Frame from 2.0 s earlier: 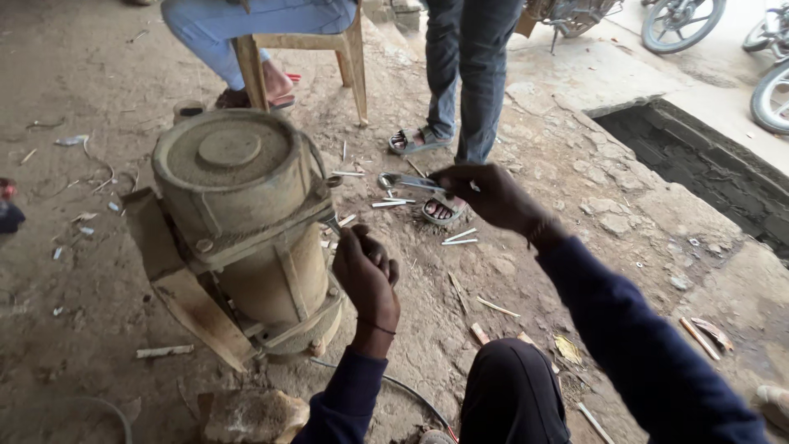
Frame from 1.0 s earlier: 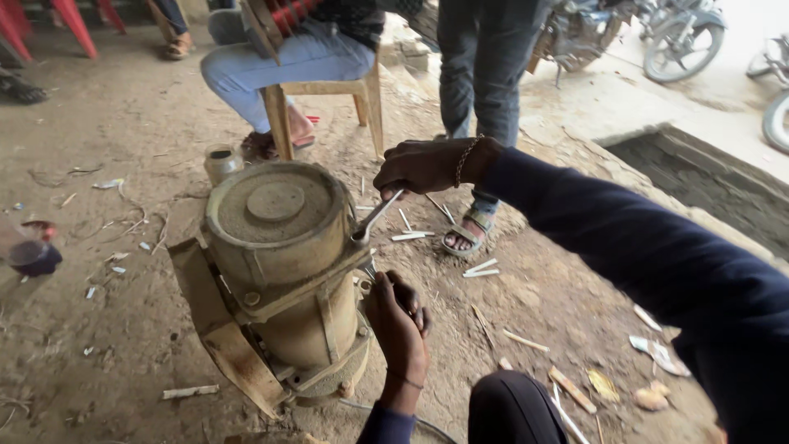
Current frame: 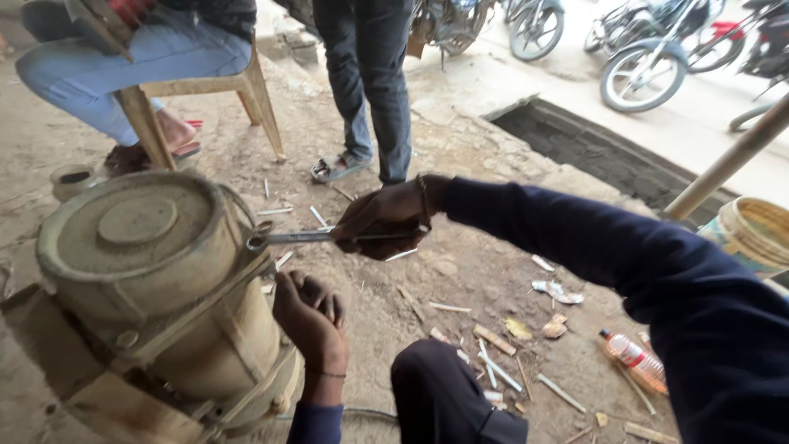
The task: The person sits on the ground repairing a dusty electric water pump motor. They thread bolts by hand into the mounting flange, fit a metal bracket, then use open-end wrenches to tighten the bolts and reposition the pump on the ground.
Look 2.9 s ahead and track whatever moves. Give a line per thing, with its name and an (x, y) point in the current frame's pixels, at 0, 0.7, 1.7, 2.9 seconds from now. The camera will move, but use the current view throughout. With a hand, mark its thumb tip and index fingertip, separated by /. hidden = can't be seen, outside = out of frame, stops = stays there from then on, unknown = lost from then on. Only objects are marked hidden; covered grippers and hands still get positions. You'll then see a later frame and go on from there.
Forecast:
long steel ring spanner: (330, 236) (277, 319) (325, 202) (334, 217)
left hand: (272, 271)/(304, 287) (304, 310)/(315, 315) (277, 271)/(304, 286) (263, 278)/(299, 301)
right hand: (335, 232)/(360, 250) (282, 299)/(265, 327) (312, 202)/(352, 206) (347, 213)/(363, 233)

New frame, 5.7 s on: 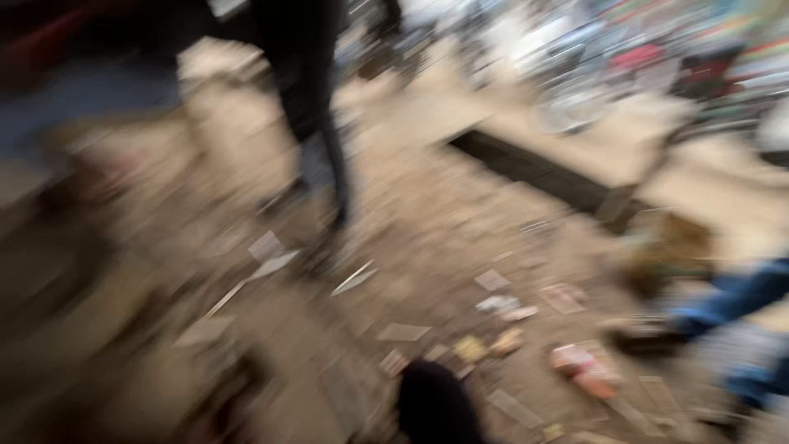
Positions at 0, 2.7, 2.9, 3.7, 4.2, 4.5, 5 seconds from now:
dusty electric water pump with bolted-on bracket: (68, 327) (103, 330) (70, 353) (57, 361) stops
long steel ring spanner: hidden hidden hidden (323, 299) (335, 316) (307, 307) (223, 268)
small open-end wrench: hidden (48, 426) outside (73, 426) (118, 428) (88, 430) (110, 413)
left hand: (175, 367)/(212, 376) (48, 428)/(99, 418) outside (74, 415)/(106, 409) (108, 428)/(153, 417) (82, 413)/(109, 428) (101, 408)/(141, 412)
right hand: (374, 402)/(371, 421) (141, 208)/(149, 204) unknown

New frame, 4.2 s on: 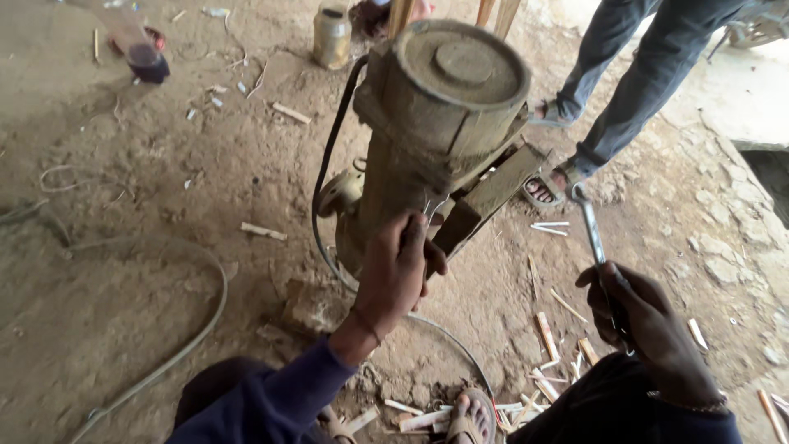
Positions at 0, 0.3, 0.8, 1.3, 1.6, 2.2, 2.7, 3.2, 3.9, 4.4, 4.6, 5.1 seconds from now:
long steel ring spanner: (600, 261) (581, 235) (535, 152) (547, 200) (512, 235) (388, 283) (534, 184) (541, 188) (540, 198) (526, 243) (519, 258) (429, 265)
small open-end wrench: (422, 224) (405, 211) (417, 209) (422, 206) (421, 208) (413, 213) (408, 212) (409, 211) (411, 210) (412, 214) (413, 214) (390, 212)
left hand: (422, 220)/(439, 233) (412, 198)/(411, 219) (419, 202)/(430, 223) (419, 205)/(435, 225) (417, 205)/(432, 225) (402, 210)/(414, 224) (405, 210)/(421, 229) (404, 209)/(418, 233) (411, 212)/(418, 237) (407, 213)/(415, 243) (407, 214)/(414, 243) (388, 209)/(382, 238)
right hand: (607, 265)/(578, 286) (602, 238)/(586, 264) (546, 150)/(567, 177) (548, 199)/(565, 250) (508, 218)/(506, 250) (412, 303)/(389, 333) (546, 176)/(563, 223) (534, 184)/(577, 233) (557, 191)/(583, 217) (547, 244)/(566, 279) (535, 264)/(550, 292) (423, 274)/(408, 304)

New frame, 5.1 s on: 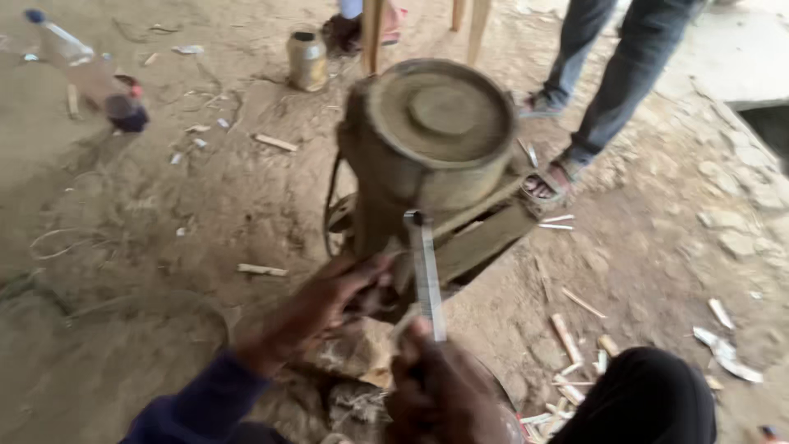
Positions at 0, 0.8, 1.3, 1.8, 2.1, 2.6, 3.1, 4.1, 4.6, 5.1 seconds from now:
dusty electric water pump with bolted-on bracket: (419, 191) (416, 186) (416, 185) (415, 175) (418, 185) (417, 191) (416, 196) (412, 196) (417, 217) (417, 217)
long steel ring spanner: (432, 314) (619, 316) (565, 186) (564, 187) (576, 166) (503, 91) (531, 340) (431, 337) (448, 337) (468, 356)
small open-end wrench: (385, 258) (375, 251) (315, 229) (315, 185) (315, 155) (316, 94) hidden hidden hidden (413, 319)
left hand: (381, 255)/(379, 285) (386, 249)/(379, 279) (322, 233)/(326, 267) (372, 34)/(376, 51) (354, 65)/(357, 71) (328, 91)/(328, 88) (325, 99)/(317, 92) (329, 107)/(314, 114) (312, 157)/(304, 154) (421, 326)/(429, 327)
right hand: (426, 325)/(414, 360) (595, 275)/(566, 265) (547, 185)/(536, 171) (535, 185)/(536, 155) (555, 170)/(540, 145) (493, 112)/(477, 108) (526, 341)/(510, 343) (418, 338)/(409, 332) (445, 347)/(431, 347) (466, 358)/(453, 357)

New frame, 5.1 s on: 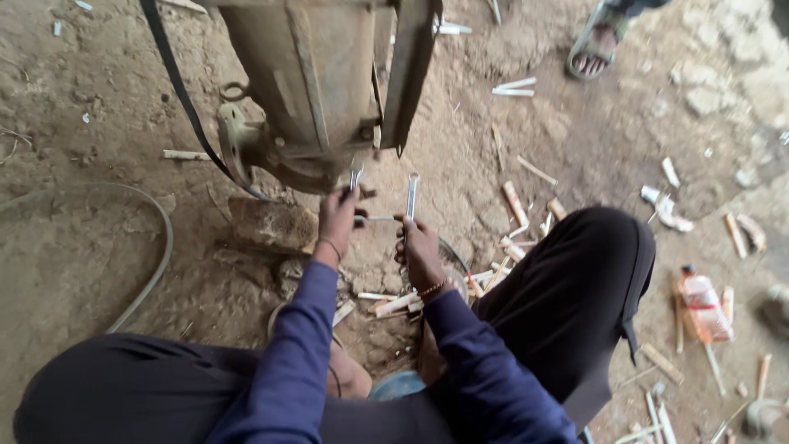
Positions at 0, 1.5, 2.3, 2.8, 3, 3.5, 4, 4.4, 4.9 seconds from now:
dusty electric water pump with bolted-on bracket: (314, 55) (314, 55) (314, 55) (314, 55) (314, 55) (314, 55) (314, 55) (314, 55) (308, 12)
long steel ring spanner: (409, 216) (423, 181) (421, 169) (422, 181) (425, 187) (419, 188) (393, 197) (437, 174) (453, 15)
small open-end wrench: (353, 185) (359, 162) (359, 169) (359, 170) (359, 170) (359, 171) (360, 185) (293, 186) (275, 175)
left hand: (361, 190)/(371, 192) (358, 160)/(365, 170) (369, 172)/(365, 193) (365, 165)/(363, 187) (364, 167)/(364, 187) (367, 170)/(356, 192) (378, 188)/(382, 196) (297, 185)/(304, 194) (273, 173)/(285, 180)
right hand: (407, 217)/(395, 218) (429, 180)/(427, 200) (421, 168)/(435, 193) (434, 180)/(442, 204) (435, 185)/(442, 210) (421, 192)/(434, 219) (399, 210)/(410, 227) (439, 187)/(432, 200) (394, 84)/(430, 34)

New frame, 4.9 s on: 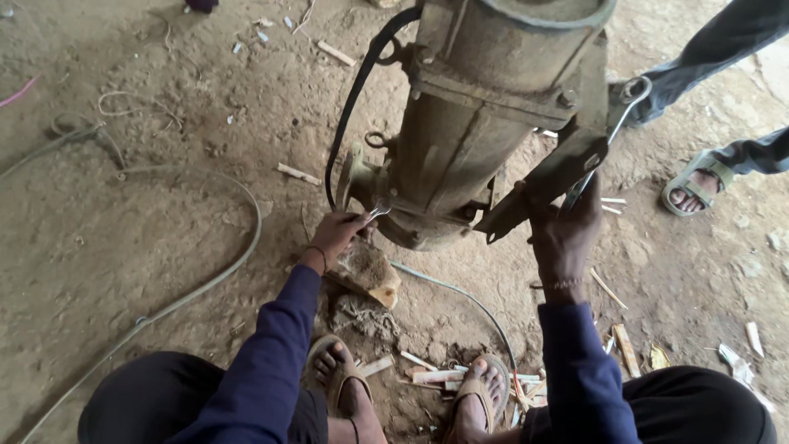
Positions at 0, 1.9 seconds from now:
dusty electric water pump with bolted-on bracket: (475, 111) (456, 112)
left hand: (367, 216)/(373, 225) outside
right hand: (524, 186)/(571, 155) (556, 157)/(564, 152)

